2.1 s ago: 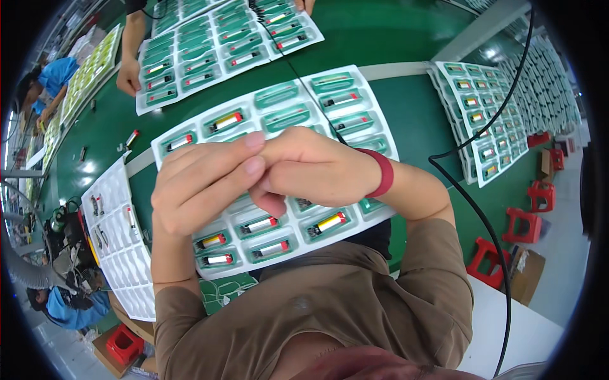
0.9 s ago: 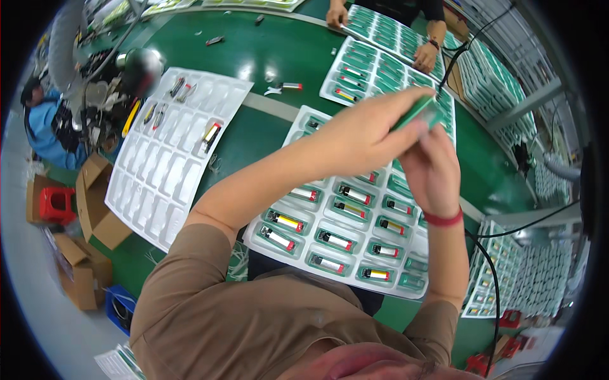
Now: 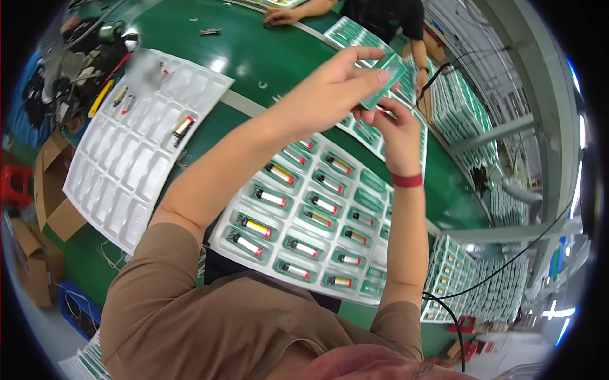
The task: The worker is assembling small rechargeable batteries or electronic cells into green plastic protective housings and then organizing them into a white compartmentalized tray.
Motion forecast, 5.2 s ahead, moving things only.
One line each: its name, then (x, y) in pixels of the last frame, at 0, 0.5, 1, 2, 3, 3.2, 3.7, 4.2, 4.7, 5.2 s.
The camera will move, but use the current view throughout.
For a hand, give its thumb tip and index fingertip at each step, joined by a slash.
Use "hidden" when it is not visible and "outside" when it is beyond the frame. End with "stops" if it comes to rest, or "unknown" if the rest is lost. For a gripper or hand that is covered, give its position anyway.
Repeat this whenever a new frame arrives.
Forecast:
green plastic housing: (383, 81) (405, 168) (402, 177) (405, 184) (405, 178) (406, 183) (406, 185) (408, 186) (395, 189) (417, 187)
silver battery cell with red cap: (383, 112) (405, 186) (396, 178) (396, 186) (394, 177) (395, 182) hidden hidden hidden hidden
left hand: (386, 79)/(387, 65) (396, 146)/(401, 150) (389, 144)/(395, 163) (392, 153)/(398, 163) (385, 182)/(396, 165) (383, 182)/(395, 169) (375, 176)/(397, 169) (372, 176)/(395, 169) (358, 177)/(381, 174) (382, 180)/(398, 167)
right hand: (371, 114)/(374, 99) (416, 196)/(421, 184) (403, 190)/(410, 180) (402, 195)/(403, 186) (398, 189)/(407, 184) (401, 190)/(413, 183) (396, 192)/(405, 176) (396, 198)/(405, 180) (387, 204)/(395, 180) (405, 199)/(415, 184)

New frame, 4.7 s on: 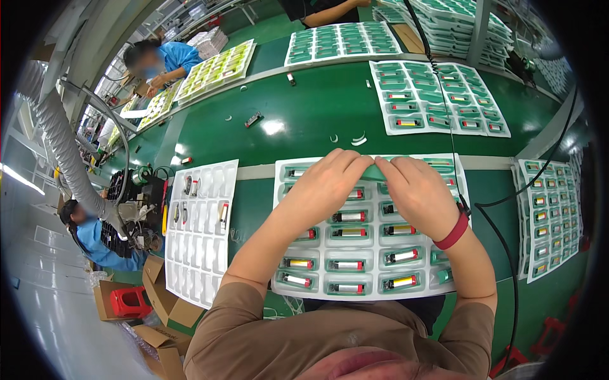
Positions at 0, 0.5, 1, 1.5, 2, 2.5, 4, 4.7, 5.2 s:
green plastic housing: (374, 172) (370, 161) (373, 156) (375, 173) (372, 203) (446, 230) (442, 225) stops
green plastic housing: (440, 256) (440, 256) (440, 256) (440, 256) (440, 256) (440, 256) (303, 95) (322, 120) (347, 172)
yellow and silver battery cell with red cap: (253, 120) (253, 120) (253, 120) (253, 120) (253, 120) (253, 120) hidden (411, 130) (410, 151)
left hand: (351, 178)/(367, 161) (358, 171)/(366, 148) (357, 167)/(359, 137) (353, 188)/(343, 128) (347, 218)/(355, 155) (344, 184)/(345, 184) (279, 113)/(276, 85) (285, 123)/(316, 104) (350, 169)/(349, 149)
right hand: (399, 184)/(384, 158) (397, 173)/(390, 152) (401, 170)/(396, 149) (402, 181)/(399, 168) (416, 217)/(409, 194) (460, 229)/(460, 224) (302, 110)/(296, 98) (429, 121)/(408, 95) (424, 155)/(420, 133)

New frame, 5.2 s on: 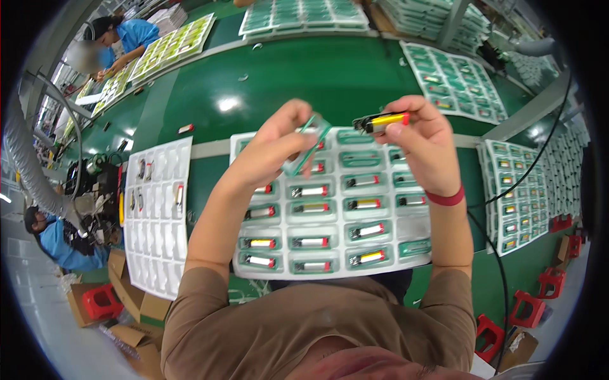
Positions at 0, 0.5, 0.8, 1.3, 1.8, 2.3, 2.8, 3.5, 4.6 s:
green plastic housing: (306, 145) (326, 142) (343, 137) (350, 139) (349, 140) (350, 138) (351, 138) (341, 132) (337, 118)
yellow and silver battery cell with red cap: (383, 122) (343, 159) (337, 145) (335, 147) (335, 147) (335, 145) (341, 149) (339, 141) (339, 124)
left hand: (312, 140)/(311, 120) (316, 117)/(326, 125) (309, 104)/(346, 121) (309, 104)/(353, 125) (308, 105)/(353, 126) (313, 107)/(352, 123) (328, 124)/(352, 122) (339, 154)/(346, 122) (326, 122)/(337, 109)
right hand: (394, 128)/(390, 105) (365, 166)/(363, 144) (357, 158)/(360, 139) (359, 156)/(361, 141) (357, 156)/(360, 144) (358, 155)/(355, 141) (361, 154)/(356, 139) (359, 143)/(355, 134) (361, 135)/(365, 119)

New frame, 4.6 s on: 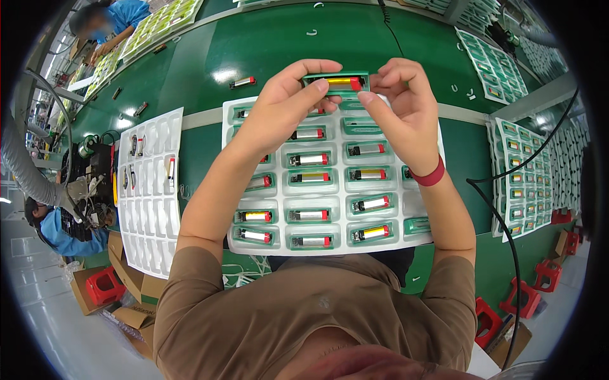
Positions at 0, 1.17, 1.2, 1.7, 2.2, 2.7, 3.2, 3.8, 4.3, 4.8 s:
green plastic housing: (337, 84) (340, 87) (341, 88) (345, 84) (350, 92) (354, 114) (356, 123) (422, 202) (416, 202) (416, 202)
yellow and silver battery cell with red cap: (340, 84) (343, 88) (343, 91) (345, 87) hidden hidden hidden (421, 202) (416, 202) (416, 202)
green plastic housing: (417, 225) (417, 225) (417, 225) (417, 225) (417, 225) (417, 225) (417, 225) (417, 225) (418, 224) (321, 77)
yellow and silver battery cell with red cap: (243, 82) (243, 82) (243, 82) (243, 82) (243, 82) (243, 82) (243, 82) (243, 82) (243, 82) (305, 74)
left hand: (325, 82)/(338, 70) (331, 90)/(343, 73) (331, 93)/(344, 75) (327, 86)/(336, 63) (331, 95)/(339, 73) (325, 109)/(322, 55) (326, 116)/(337, 81) (320, 111)/(337, 101) (323, 111)/(341, 104) (317, 80)/(323, 62)
right hand: (365, 97)/(369, 79) (359, 96)/(367, 96) (360, 96)/(368, 97) (363, 96)/(369, 69) (370, 104)/(366, 84) (376, 123)/(379, 104) (379, 126)/(381, 111) (435, 201)/(432, 193) (433, 233)/(433, 228) (343, 57)/(328, 63)

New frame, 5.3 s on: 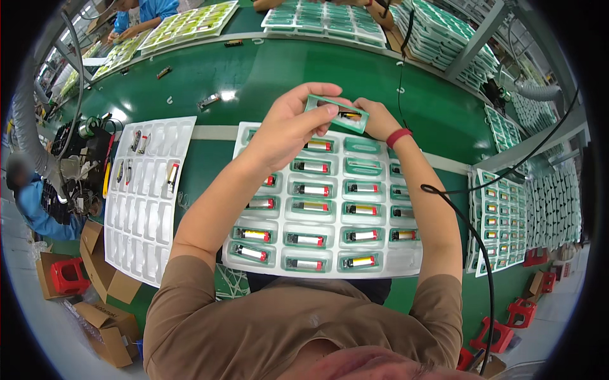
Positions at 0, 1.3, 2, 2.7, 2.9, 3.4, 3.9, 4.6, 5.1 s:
green plastic housing: (337, 114) (356, 120) (359, 125) (364, 129) (366, 129) (387, 155) (405, 263) (411, 258) (413, 262)
yellow and silver battery cell with red cap: (350, 116) (368, 121) (362, 128) hidden hidden hidden (405, 264) (410, 258) (413, 262)
left hand: (334, 109)/(340, 90) (327, 116)/(349, 106) (348, 134)/(356, 114) (338, 138)/(352, 118) (338, 137)/(356, 118) (352, 153)/(374, 134) (277, 127)/(281, 93) (232, 181)/(231, 161) (236, 180)/(238, 156)
right hand: (355, 119)/(357, 112) (380, 131)/(383, 118) (372, 135)/(374, 122) (375, 144)/(374, 118) (381, 143)/(378, 121) (398, 156)/(396, 136) (422, 261)/(422, 254) (423, 212)/(428, 190) (432, 208)/(430, 186)

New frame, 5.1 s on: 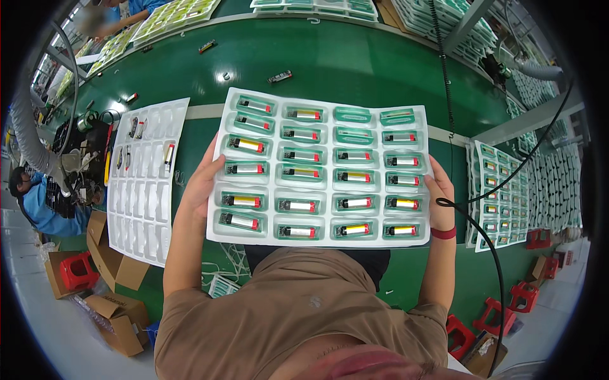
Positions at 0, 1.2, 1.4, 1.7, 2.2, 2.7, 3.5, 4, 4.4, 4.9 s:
green plastic housing: (403, 180) (450, 58) (453, 69) (444, 80) hidden hidden hidden hidden hidden hidden
green plastic housing: (403, 203) (453, 77) (455, 84) (448, 93) (452, 94) (459, 97) stops
yellow and silver battery cell with red cap: (403, 203) (452, 78) (455, 85) (447, 94) hidden hidden hidden hidden hidden hidden
green plastic housing: (402, 230) (459, 89) (462, 92) (456, 98) (463, 107) stops
yellow and silver battery cell with red cap: (402, 230) (459, 89) (462, 92) (456, 98) (463, 107) stops
white compartment tray: (325, 166) (392, 50) (405, 59) (400, 69) (398, 71) (412, 69) stops
silver battery cell with red cap: (280, 76) (280, 76) (292, 73) (309, 69) (336, 64) (319, 66) (244, 84) (281, 59) (306, 63) (304, 78)
green plastic housing: hidden (257, 113) (257, 113) (257, 113) (257, 113) (257, 113) (263, 116) (284, 84) (297, 99) (305, 114)
left hand: (225, 155)/(227, 132) (317, 23)/(317, 10) (336, 32)/(336, 18) (339, 48)/(340, 35) (315, 78)/(312, 68) (345, 110)/(345, 102) (252, 123)/(255, 115) (274, 80)/(287, 72) (302, 101)/(309, 80) (310, 119)/(309, 88)
right hand: (426, 177)/(423, 155) (466, 64)/(462, 50) (461, 67)/(457, 53) (453, 79)/(450, 67) (444, 72)/(444, 66) (357, 113)/(349, 97) (339, 107)/(329, 96) (354, 107)/(348, 94) (344, 111)/(340, 97) (344, 116)/(344, 102)

